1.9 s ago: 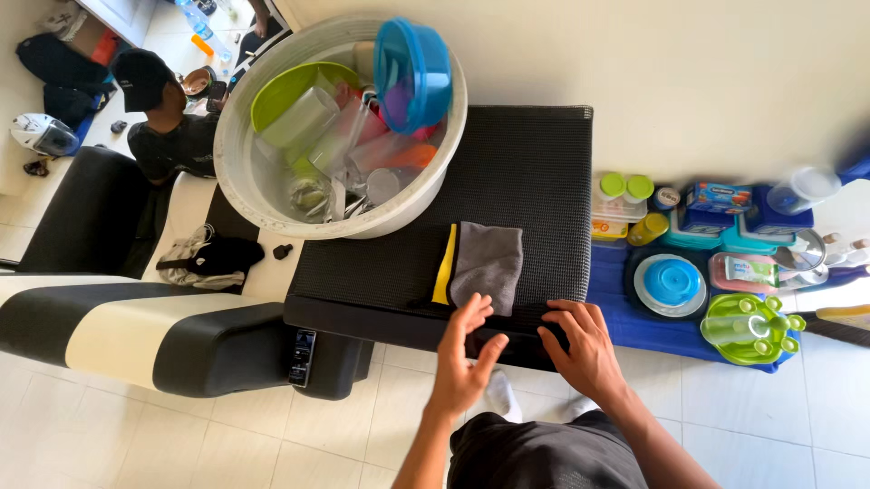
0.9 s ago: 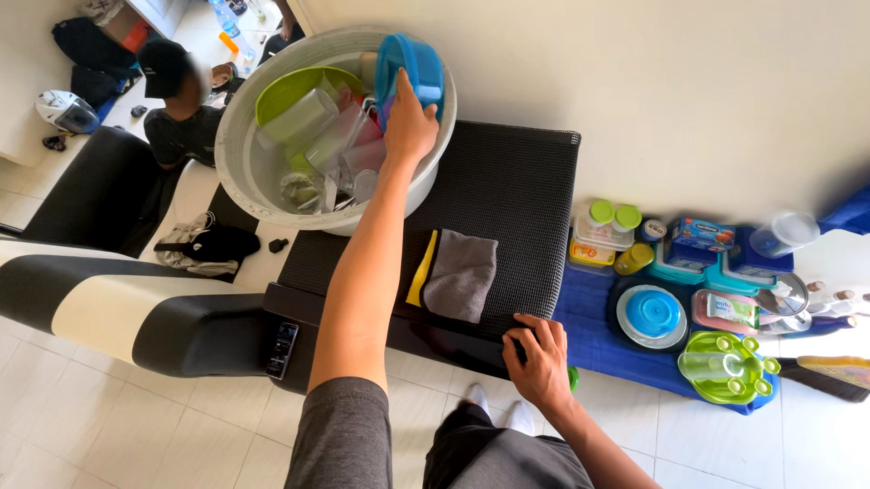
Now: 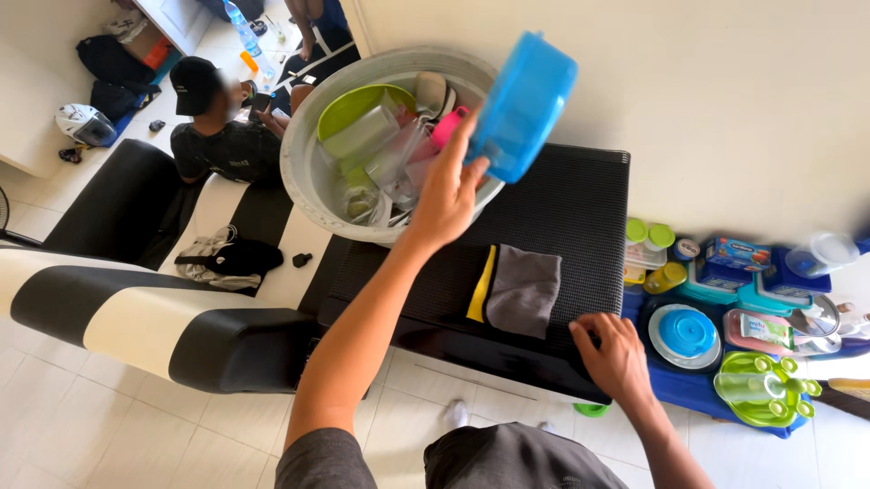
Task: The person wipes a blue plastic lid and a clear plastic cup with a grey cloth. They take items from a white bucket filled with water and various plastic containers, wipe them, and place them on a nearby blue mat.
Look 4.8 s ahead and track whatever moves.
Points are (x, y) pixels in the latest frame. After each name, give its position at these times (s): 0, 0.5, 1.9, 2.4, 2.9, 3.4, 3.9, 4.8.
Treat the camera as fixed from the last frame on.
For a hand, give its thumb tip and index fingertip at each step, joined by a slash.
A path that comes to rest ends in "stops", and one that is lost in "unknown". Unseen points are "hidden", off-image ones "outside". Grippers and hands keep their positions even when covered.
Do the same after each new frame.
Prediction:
blue plastic bowl: (525, 107) (522, 216) (553, 311) (516, 271) (541, 293) (541, 307) (543, 302) (540, 312)
grey and yellow cloth: (518, 291) (508, 305) (549, 362) (650, 318) (581, 288) (585, 293) (595, 307) (546, 317)
left hand: (488, 160)/(478, 105) (452, 246)/(453, 203) (485, 309)/(529, 279) (448, 263)/(498, 248) (481, 284)/(523, 283) (481, 289)/(520, 291) (491, 294)/(526, 291) (479, 304)/(518, 302)
right hand: (575, 328)/(583, 325) (529, 290)/(545, 272) (558, 326)/(549, 282) (673, 330)/(678, 309) (528, 322)/(534, 290) (520, 311)/(526, 273) (543, 334)/(551, 301) (534, 327)/(539, 270)

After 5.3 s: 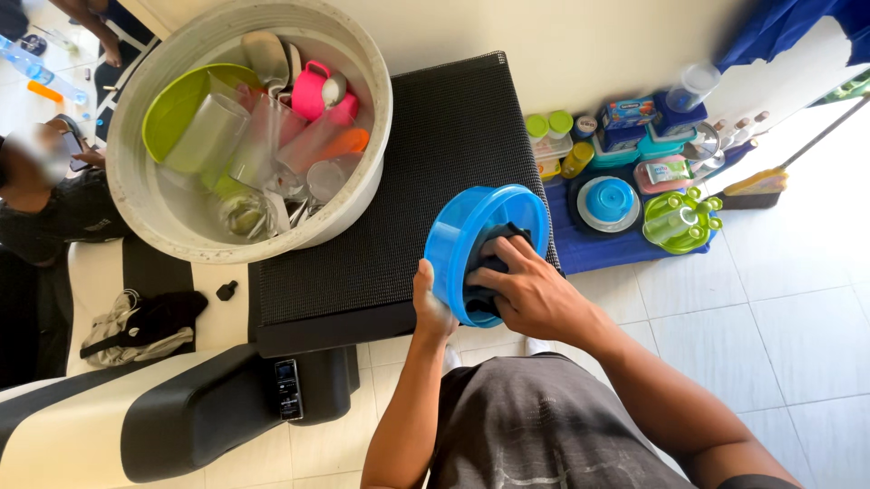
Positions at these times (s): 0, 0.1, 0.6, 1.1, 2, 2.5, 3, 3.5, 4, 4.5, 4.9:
blue plastic bowl: (485, 254) (485, 253) (462, 247) (472, 241) (476, 241) (485, 242) (490, 251) (524, 226) (500, 247) (490, 255) (481, 251)
grey and yellow cloth: (492, 266) (489, 275) (523, 269) (498, 331) (491, 315) (486, 337) (514, 269) (526, 302) (546, 322) (483, 319) (525, 245)
left hand: (418, 262)/(457, 247) (420, 266)/(459, 249) (426, 280)/(432, 218) (448, 285)/(442, 210) (445, 265)/(446, 207) (446, 280)/(450, 210) (454, 242)/(468, 212) (474, 303)/(472, 229) (501, 336)/(467, 246) (448, 309)/(453, 227) (428, 277)/(448, 226)
right hand: (501, 299)/(468, 284) (498, 303)/(465, 289) (543, 253)/(506, 220) (491, 343)/(463, 284) (476, 342)/(461, 295) (479, 351)/(466, 291) (482, 313)/(470, 294) (520, 295)/(515, 268) (542, 297)/(520, 261) (481, 331)/(468, 309) (489, 301)/(474, 286)

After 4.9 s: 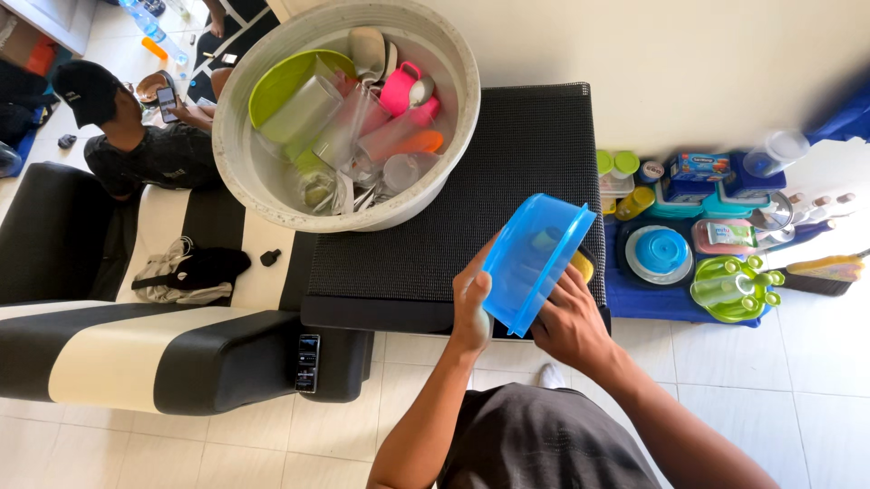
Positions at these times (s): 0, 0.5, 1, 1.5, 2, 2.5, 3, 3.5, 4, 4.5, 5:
blue plastic bowl: (536, 264) (545, 271) (529, 250) (537, 246) (565, 240) (550, 245) (543, 244) (535, 251) (515, 263) (510, 252) (518, 250)
grey and yellow cloth: (578, 266) (554, 365) (563, 267) (564, 275) (541, 320) (587, 262) (557, 275) (575, 286) (587, 267) (582, 280) (572, 285)
left hand: (482, 277)/(505, 235) (482, 311)/(516, 239) (478, 247)/(504, 244) (487, 267)/(507, 233) (522, 284)/(520, 234) (495, 272)/(507, 238) (482, 271)/(502, 248) (514, 301)/(456, 241) (510, 304)/(477, 252) (533, 290)/(456, 227) (543, 292)/(477, 222)
right hand: (531, 315)/(520, 297) (559, 354)/(542, 283) (525, 318)/(511, 291) (524, 318)/(516, 290) (537, 309)/(535, 279) (541, 307)/(526, 277) (521, 320)/(517, 286) (598, 314)/(573, 286) (599, 290)/(589, 265) (568, 295)/(564, 265) (578, 297)/(562, 272)

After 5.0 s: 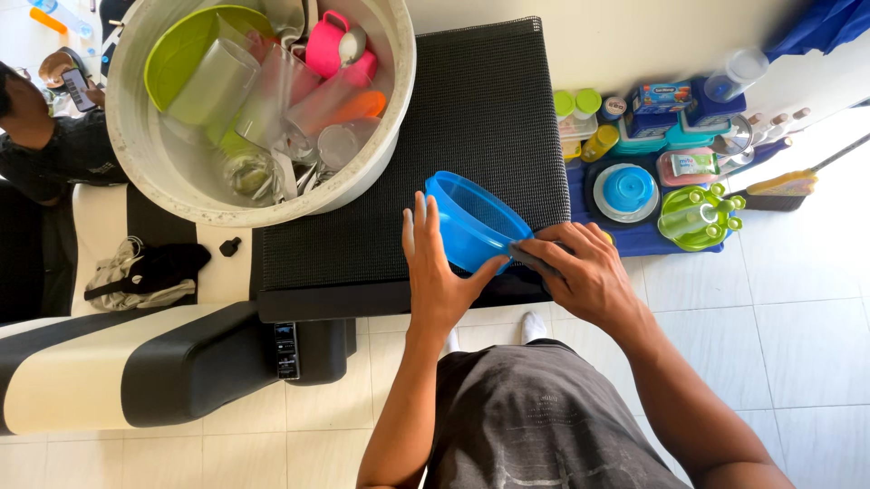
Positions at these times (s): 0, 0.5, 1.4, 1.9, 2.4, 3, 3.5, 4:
blue plastic bowl: (477, 224) (476, 227) (480, 232) (469, 219) (477, 201) (488, 211) (450, 196) (442, 184)
grey and yellow cloth: (536, 255) (505, 241) (473, 204) (521, 266) (532, 267) (550, 232) (506, 220) (500, 253)
left hand: (507, 264)/(430, 199) (512, 280)/(451, 210) (514, 278)/(452, 204) (488, 264)/(434, 177) (483, 239)/(440, 184) (511, 275)/(455, 212) (469, 227)/(425, 194) (442, 202)/(423, 180)
right hand: (543, 266)/(524, 243) (494, 246)/(495, 230) (470, 211)/(464, 198) (510, 268)/(501, 244) (523, 261)/(522, 244) (527, 209)/(526, 196) (488, 207)/(487, 196) (495, 245)/(495, 224)

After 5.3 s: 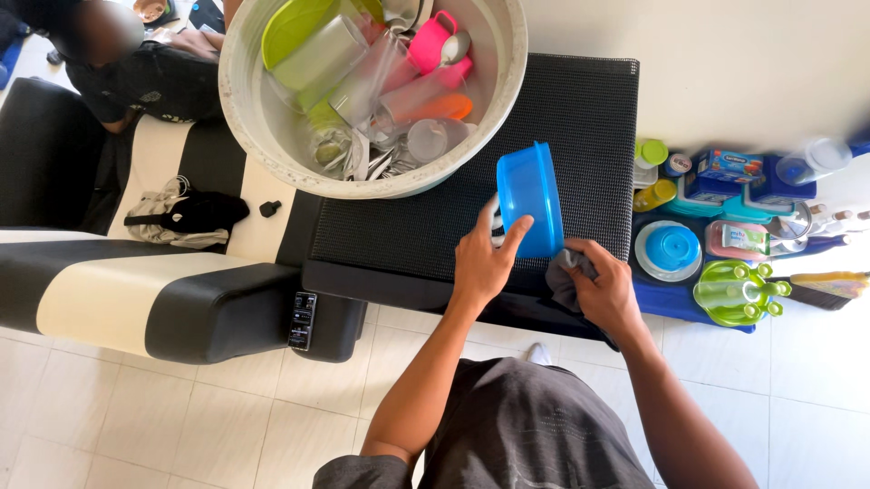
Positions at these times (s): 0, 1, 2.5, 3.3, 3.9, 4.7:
blue plastic bowl: (530, 201) (562, 236) (505, 248) (494, 277) (544, 282) (562, 288)
grey and yellow cloth: (568, 277) (655, 252) (544, 235) (533, 248) (586, 311) (616, 261)
left hand: (528, 221)/(500, 198) (570, 269)/(533, 239) (472, 259)/(488, 260) (467, 273)/(481, 277) (494, 290)/(509, 295) (537, 276)/(550, 277)
right hand: (566, 266)/(563, 244) (672, 233)/(685, 220) (522, 286)/(506, 257) (520, 276)/(514, 258) (602, 230)/(578, 225) (565, 310)/(562, 289)

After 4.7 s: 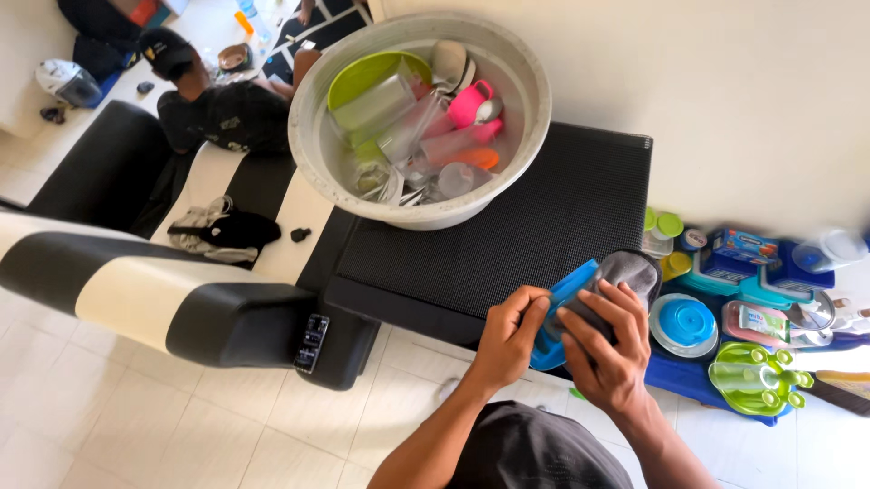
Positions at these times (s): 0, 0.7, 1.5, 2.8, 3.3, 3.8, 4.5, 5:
blue plastic bowl: (565, 314) (583, 329) (578, 270) (590, 270) (592, 291) (596, 289) (567, 283) (525, 284)
grey and yellow cloth: (614, 292) (628, 336) (576, 356) (621, 360) (653, 328) (582, 365) (581, 362) (608, 311)
left hand: (544, 300)/(556, 304) (548, 330)/(554, 331) (551, 337)/(548, 321) (582, 336)/(591, 324) (587, 343)/(590, 338) (566, 337)/(579, 329) (552, 346)/(563, 332) (485, 311)/(495, 303)
right hand: (566, 333)/(564, 311) (643, 292)/(620, 275) (620, 289)/(582, 288) (666, 314)/(628, 304) (714, 294)/(668, 249) (635, 288)/(606, 287) (657, 309)/(591, 291) (659, 314)/(641, 303)

